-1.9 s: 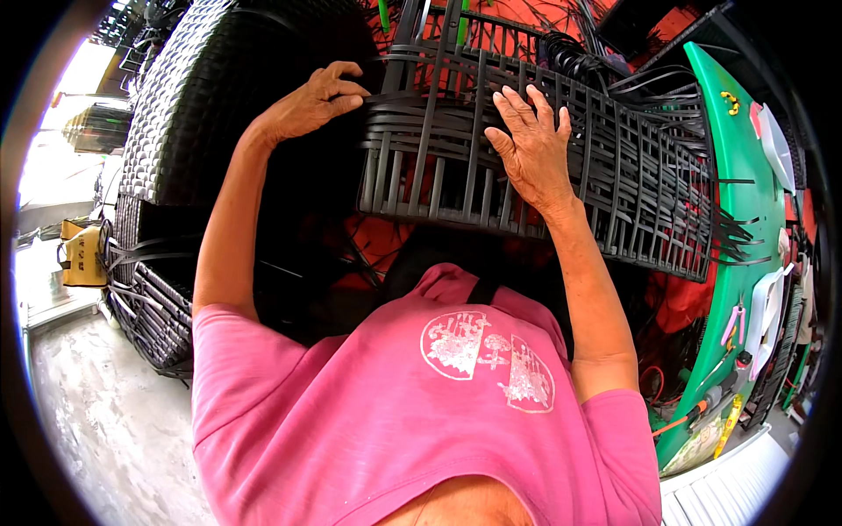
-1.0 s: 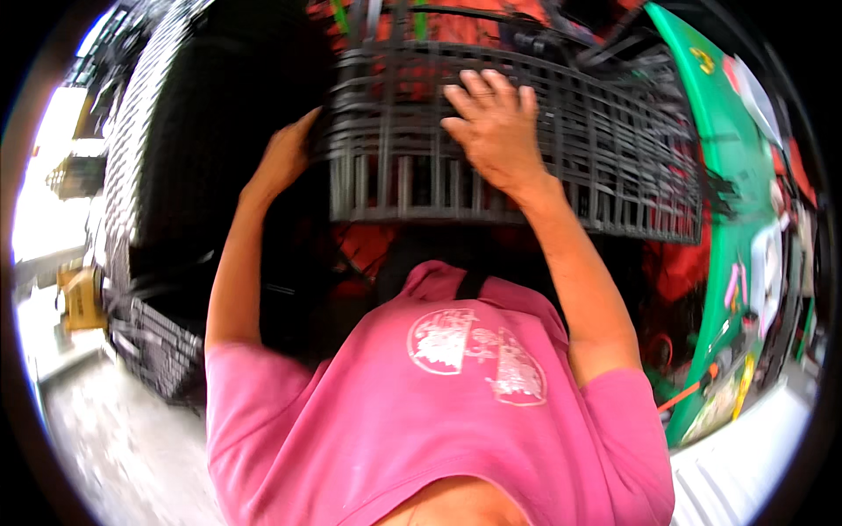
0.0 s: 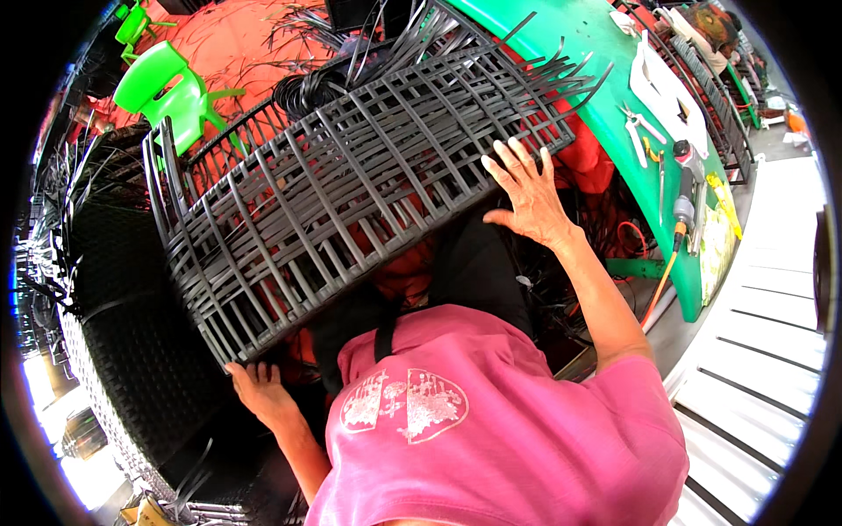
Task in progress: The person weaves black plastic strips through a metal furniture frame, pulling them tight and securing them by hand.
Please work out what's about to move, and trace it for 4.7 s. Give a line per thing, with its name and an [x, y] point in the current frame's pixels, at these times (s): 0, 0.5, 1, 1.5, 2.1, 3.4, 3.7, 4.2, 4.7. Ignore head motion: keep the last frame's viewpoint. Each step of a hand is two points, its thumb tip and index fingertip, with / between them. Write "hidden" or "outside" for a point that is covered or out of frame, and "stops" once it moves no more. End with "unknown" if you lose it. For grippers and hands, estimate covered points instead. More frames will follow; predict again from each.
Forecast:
metal furniture frame with black weave: [362, 184] [353, 159] [354, 163] [327, 184] [337, 181] [335, 174] stops
left hand: [226, 366]/[227, 365] [204, 299]/[209, 296] [202, 311]/[186, 325] [228, 227]/[195, 210] [263, 225]/[222, 193] [228, 248]/[193, 228] [220, 250]/[189, 236] [216, 237]/[202, 217] [217, 234]/[208, 213]
right hand: [486, 208]/[491, 154] [454, 195]/[454, 167] [512, 74]/[518, 73] [416, 104]/[415, 62] [395, 114]/[398, 74] [331, 172]/[320, 132] [335, 172]/[323, 134] [333, 171]/[318, 136] [295, 201]/[278, 176]

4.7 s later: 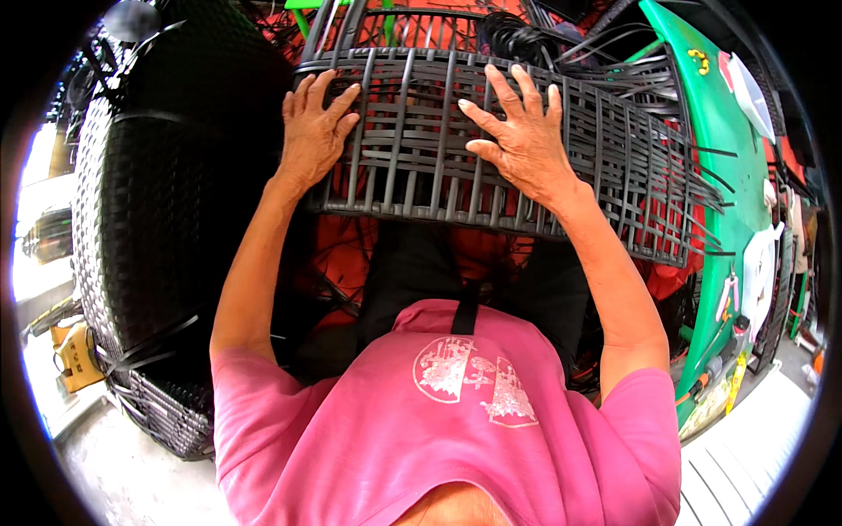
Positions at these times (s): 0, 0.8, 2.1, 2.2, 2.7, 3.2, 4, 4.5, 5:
left hand: [350, 111]/[355, 82] [351, 122]/[345, 95] [288, 88]/[285, 87] [283, 94]/[282, 90] [302, 98]/[283, 80] [306, 93]/[286, 73] [348, 97]/[334, 66] [482, 220]/[483, 146] [501, 296]/[497, 261]
right hand: [471, 144]/[469, 106] [421, 124]/[428, 85] [381, 121]/[382, 84] [378, 123]/[382, 83] [370, 119]/[379, 84] [556, 91]/[593, 68] [684, 246]/[687, 247] [683, 264]/[689, 254] [561, 288]/[570, 280]

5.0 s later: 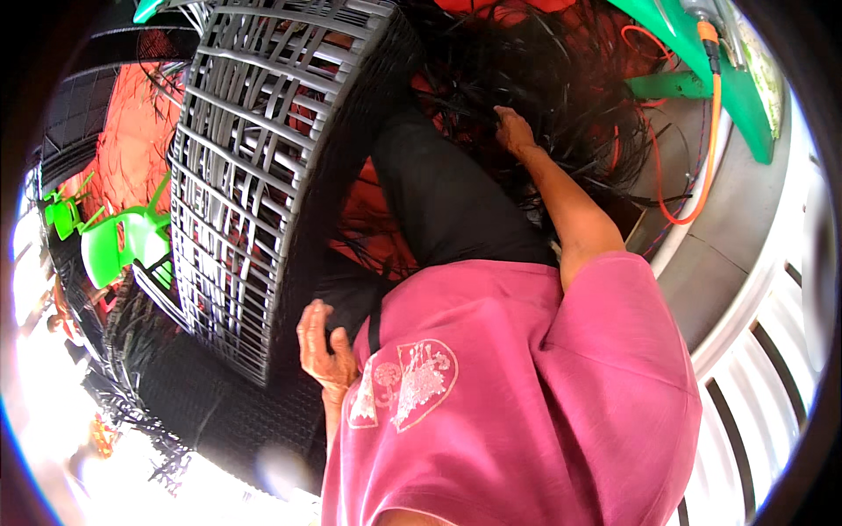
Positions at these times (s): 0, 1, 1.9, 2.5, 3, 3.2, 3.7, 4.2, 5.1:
tied bundle of black plastic strips: [526, 105] [534, 143] [651, 132] [668, 129] [754, 65] [524, 97] [382, 268] [400, 254] [439, 196]
single black plastic strip: hidden hidden hidden hidden hidden hidden hidden [308, 273] [313, 242]
left hand: [337, 327]/[316, 305] [357, 317]/[352, 305] [347, 295]/[340, 282] [304, 269]/[254, 256] [322, 265]/[259, 249] [397, 279]/[349, 243] [341, 274]/[356, 259] [388, 267]/[401, 245] [380, 315]/[380, 289]
right hand: [496, 124]/[494, 107] [507, 153]/[538, 149] [685, 87]/[677, 100] [770, 110]/[733, 155] unknown

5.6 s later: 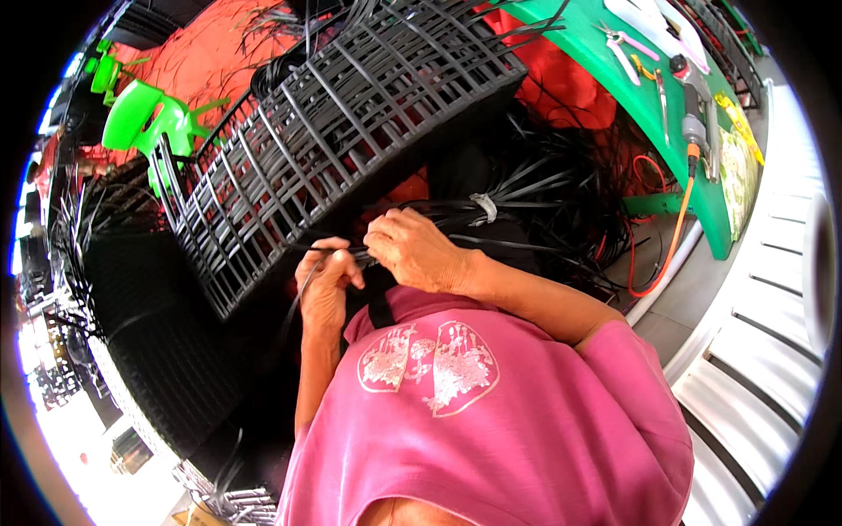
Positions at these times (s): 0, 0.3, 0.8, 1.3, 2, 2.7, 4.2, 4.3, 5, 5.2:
tied bundle of black plastic strips: [483, 208] [483, 208] [483, 208] [483, 208] [483, 202] [491, 179] stops
single black plastic strip: [349, 250] [312, 269] [336, 266] [371, 222] [571, 78] [535, 62] [513, 63] [514, 63] [494, 73] [483, 77]
left hand: [338, 247]/[343, 241] [332, 273]/[336, 248] [383, 260]/[401, 257] [492, 221]/[491, 172] [449, 232]/[447, 216] [499, 83]/[501, 61] [502, 66]/[499, 65] [501, 65]/[499, 65] [473, 90]/[469, 82] [473, 89]/[469, 80]
right hand: [376, 256]/[368, 242] [378, 261]/[344, 240] [387, 265]/[374, 237] [404, 240]/[391, 218] [580, 81]/[576, 79] [544, 62]/[548, 65] [523, 60]/[520, 52] [523, 56]/[520, 46] [510, 75]/[508, 75] [498, 76]/[495, 74]

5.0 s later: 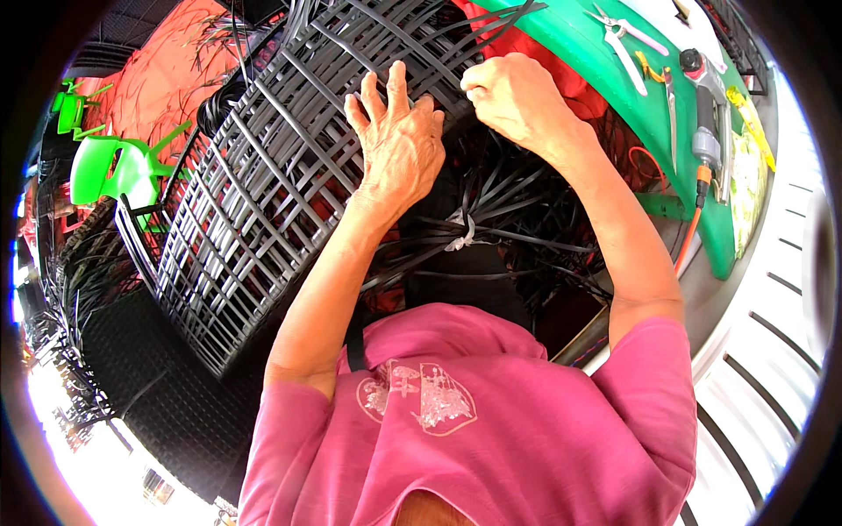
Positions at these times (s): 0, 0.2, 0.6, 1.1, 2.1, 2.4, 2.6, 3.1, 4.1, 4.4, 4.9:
single black plastic strip: [458, 92] [446, 96] [438, 113] [426, 116] [388, 136] [385, 153] [376, 157] [359, 215] [328, 259] [324, 211] [312, 240]
left hand: [433, 118]/[428, 106] [434, 112]/[429, 100] [418, 120]/[415, 117] [402, 143]/[397, 132] [348, 179]/[347, 173] [363, 179]/[360, 164] [364, 169]/[363, 157] [354, 224]/[353, 218] [327, 268]/[325, 265] [309, 241]/[306, 228] [302, 254]/[300, 247]
right hand: [479, 94]/[476, 93] [463, 95]/[460, 91] [451, 99]/[437, 85] [443, 118]/[440, 115] [405, 135]/[402, 136] [399, 145]/[402, 144] [390, 147]/[388, 146] [372, 207]/[351, 199] [337, 250]/[325, 245] [332, 213]/[335, 208] [320, 227]/[305, 219]

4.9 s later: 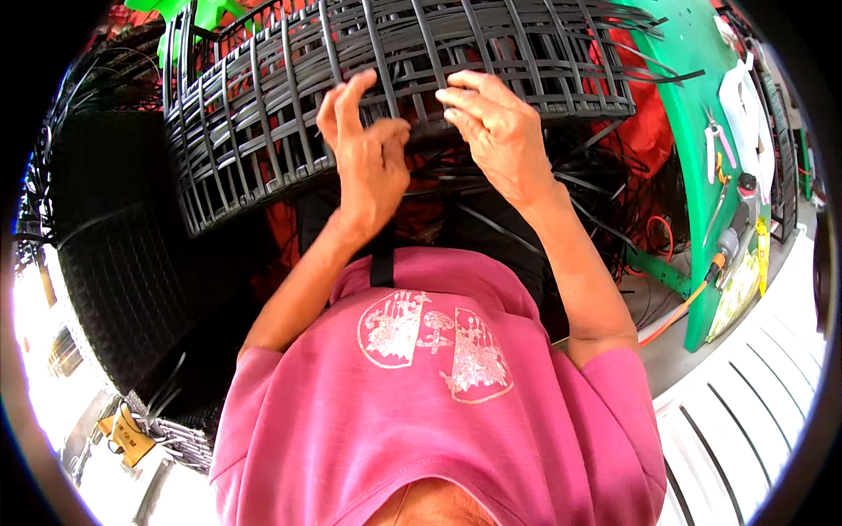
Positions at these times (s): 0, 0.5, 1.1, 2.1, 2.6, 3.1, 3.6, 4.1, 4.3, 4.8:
single black plastic strip: [428, 125] [404, 115] [386, 130] [394, 127] [386, 106] [367, 106] [378, 86] [405, 77] [433, 79] [485, 68]
left hand: [399, 133]/[405, 125] [366, 137]/[371, 126] [369, 135]/[365, 115] [383, 134]/[381, 125] [360, 150]/[353, 147] [299, 141]/[299, 136] [335, 104]/[332, 97] [343, 103]/[336, 100] [342, 97]/[340, 89] [428, 81]/[426, 73]
right hand: [450, 116]/[440, 101] [415, 124]/[418, 118] [400, 131]/[413, 141] [396, 121]/[400, 127] [422, 87]/[422, 74] [443, 80]/[436, 69] [430, 73]/[417, 73] [476, 41]/[475, 36] [543, 66]/[531, 58] [544, 64]/[540, 51]

